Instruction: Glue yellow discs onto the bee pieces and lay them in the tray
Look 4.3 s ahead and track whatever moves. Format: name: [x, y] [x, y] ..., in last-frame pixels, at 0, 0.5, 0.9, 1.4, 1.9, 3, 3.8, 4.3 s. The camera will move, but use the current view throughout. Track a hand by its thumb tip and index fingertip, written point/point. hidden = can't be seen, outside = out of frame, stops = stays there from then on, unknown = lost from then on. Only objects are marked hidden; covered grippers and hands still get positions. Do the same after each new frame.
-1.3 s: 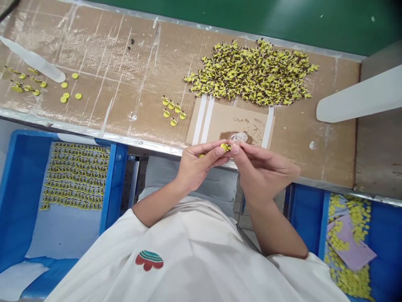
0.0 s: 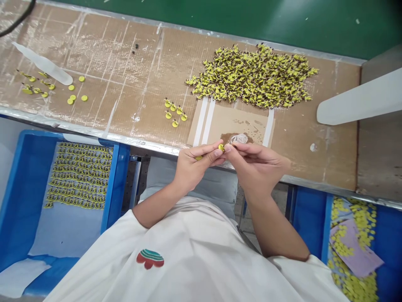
yellow disc: [221, 148] [218, 148] [217, 147] [211, 146] [198, 136] [183, 121] stops
yellow and brown bee piece: [223, 148] [220, 148] [218, 147] [213, 145] [199, 134] [182, 118] [183, 122] [183, 122]
yellow disc: [199, 158] [197, 158] [194, 159] [191, 158] [183, 152] [161, 151] [211, 156] [211, 164]
left hand: [224, 151]/[223, 142] [221, 151]/[220, 142] [219, 153]/[216, 142] [214, 150]/[212, 141] [200, 140]/[197, 130] [154, 138]/[160, 138] [206, 156]/[214, 148] [213, 169]/[215, 161]
right hand: [227, 147]/[234, 143] [224, 146]/[229, 144] [222, 147]/[227, 143] [216, 144]/[222, 142] [204, 134]/[209, 129] [183, 126]/[187, 120] [214, 158]/[222, 153] [212, 166]/[218, 156]

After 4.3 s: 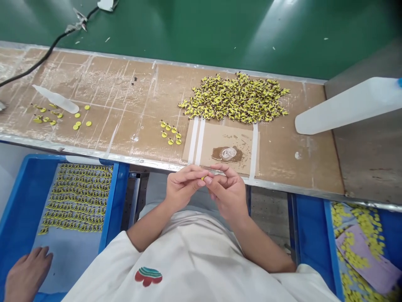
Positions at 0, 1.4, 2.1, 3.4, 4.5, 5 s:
yellow disc: [203, 179] [189, 159] [195, 149] [197, 145] [196, 145] [198, 149]
yellow and brown bee piece: hidden [229, 120] [254, 141] [233, 153] [233, 152] [258, 151]
left hand: [205, 183]/[206, 175] [189, 161]/[189, 154] [195, 152]/[194, 144] [198, 148]/[197, 141] [197, 147]/[197, 141] [199, 151]/[199, 144]
right hand: [204, 180]/[210, 171] [230, 124]/[227, 118] [257, 140]/[264, 137] [236, 153]/[239, 152] [235, 152]/[237, 151] [261, 147]/[261, 149]

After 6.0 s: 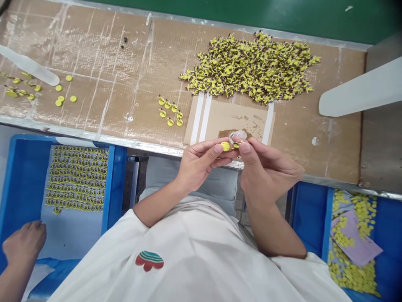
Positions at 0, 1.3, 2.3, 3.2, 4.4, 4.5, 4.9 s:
yellow disc: [225, 146] [225, 148] [222, 147] [220, 150] [208, 151] [207, 151] [205, 149]
yellow and brown bee piece: [236, 145] [230, 149] [224, 147] [223, 150] [210, 151] stops
left hand: [223, 145]/[229, 139] [225, 147]/[229, 141] [223, 151]/[223, 141] [220, 160]/[222, 144] [205, 162]/[210, 145] [205, 162]/[210, 145] [204, 158]/[204, 144]
right hand: [242, 146]/[253, 139] [235, 153]/[245, 145] [227, 151]/[237, 144] [227, 148]/[235, 145] [212, 150]/[219, 147] stops

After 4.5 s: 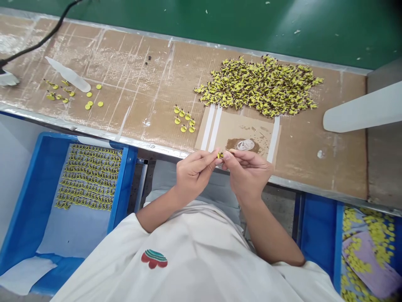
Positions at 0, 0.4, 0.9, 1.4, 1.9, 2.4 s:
yellow disc: [220, 155] [218, 153] [216, 154] [190, 131] hidden hidden
yellow and brown bee piece: [222, 155] [221, 153] [218, 153] [191, 130] hidden hidden
left hand: [217, 165]/[224, 149] [216, 161]/[219, 148] [213, 160]/[217, 151] [164, 142]/[158, 129] [202, 131]/[186, 99] [181, 111]/[182, 110]
right hand: [224, 153]/[229, 151] [224, 152]/[229, 151] [219, 152]/[224, 150] [192, 135]/[191, 133] [215, 154]/[213, 149] [243, 176]/[249, 173]

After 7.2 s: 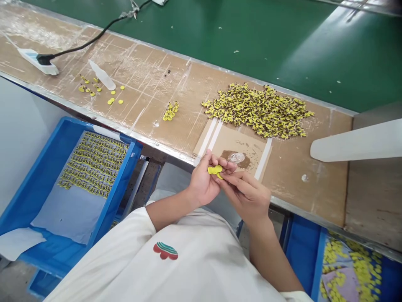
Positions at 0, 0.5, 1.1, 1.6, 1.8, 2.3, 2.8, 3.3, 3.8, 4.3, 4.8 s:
handful of yellow discs: [215, 170] [217, 173] [220, 179] [205, 158] [202, 149] [202, 130] [205, 130] stops
yellow and brown bee piece: hidden hidden hidden hidden hidden [231, 118] [266, 149] [265, 157] [268, 156] [247, 156] [244, 156]
left hand: [210, 150]/[216, 164] [215, 155]/[223, 167] [221, 171]/[230, 172] [205, 152]/[207, 150] [201, 145]/[201, 142] [203, 130]/[202, 125] [206, 130]/[205, 125] stops
right hand: [220, 182]/[220, 177] [218, 180]/[214, 176] [231, 181]/[225, 178] [234, 149]/[233, 143] [236, 124]/[240, 118] [231, 116]/[233, 114] [268, 154]/[272, 150] [270, 162]/[266, 157] [267, 159]/[271, 153] [248, 158]/[253, 157] [246, 157]/[249, 157]

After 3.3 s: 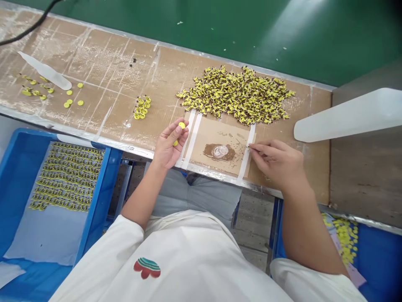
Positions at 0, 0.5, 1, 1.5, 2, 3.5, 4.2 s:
handful of yellow discs: [182, 127] [183, 126] [182, 126] [183, 126] [184, 126] [193, 137] [216, 157]
yellow and brown bee piece: [249, 147] [252, 146] [229, 150] [226, 149] [228, 149] [253, 149] [231, 159]
left hand: [182, 127]/[182, 120] [182, 127]/[182, 120] [182, 126]/[183, 121] [182, 126]/[183, 120] [182, 126]/[183, 120] [193, 137]/[192, 131] [214, 157]/[220, 150]
right hand: [254, 151]/[250, 147] [251, 148]/[254, 142] [230, 152]/[235, 150] [228, 151]/[232, 151] [230, 151]/[234, 151] [254, 146]/[249, 150] [236, 160]/[248, 156]

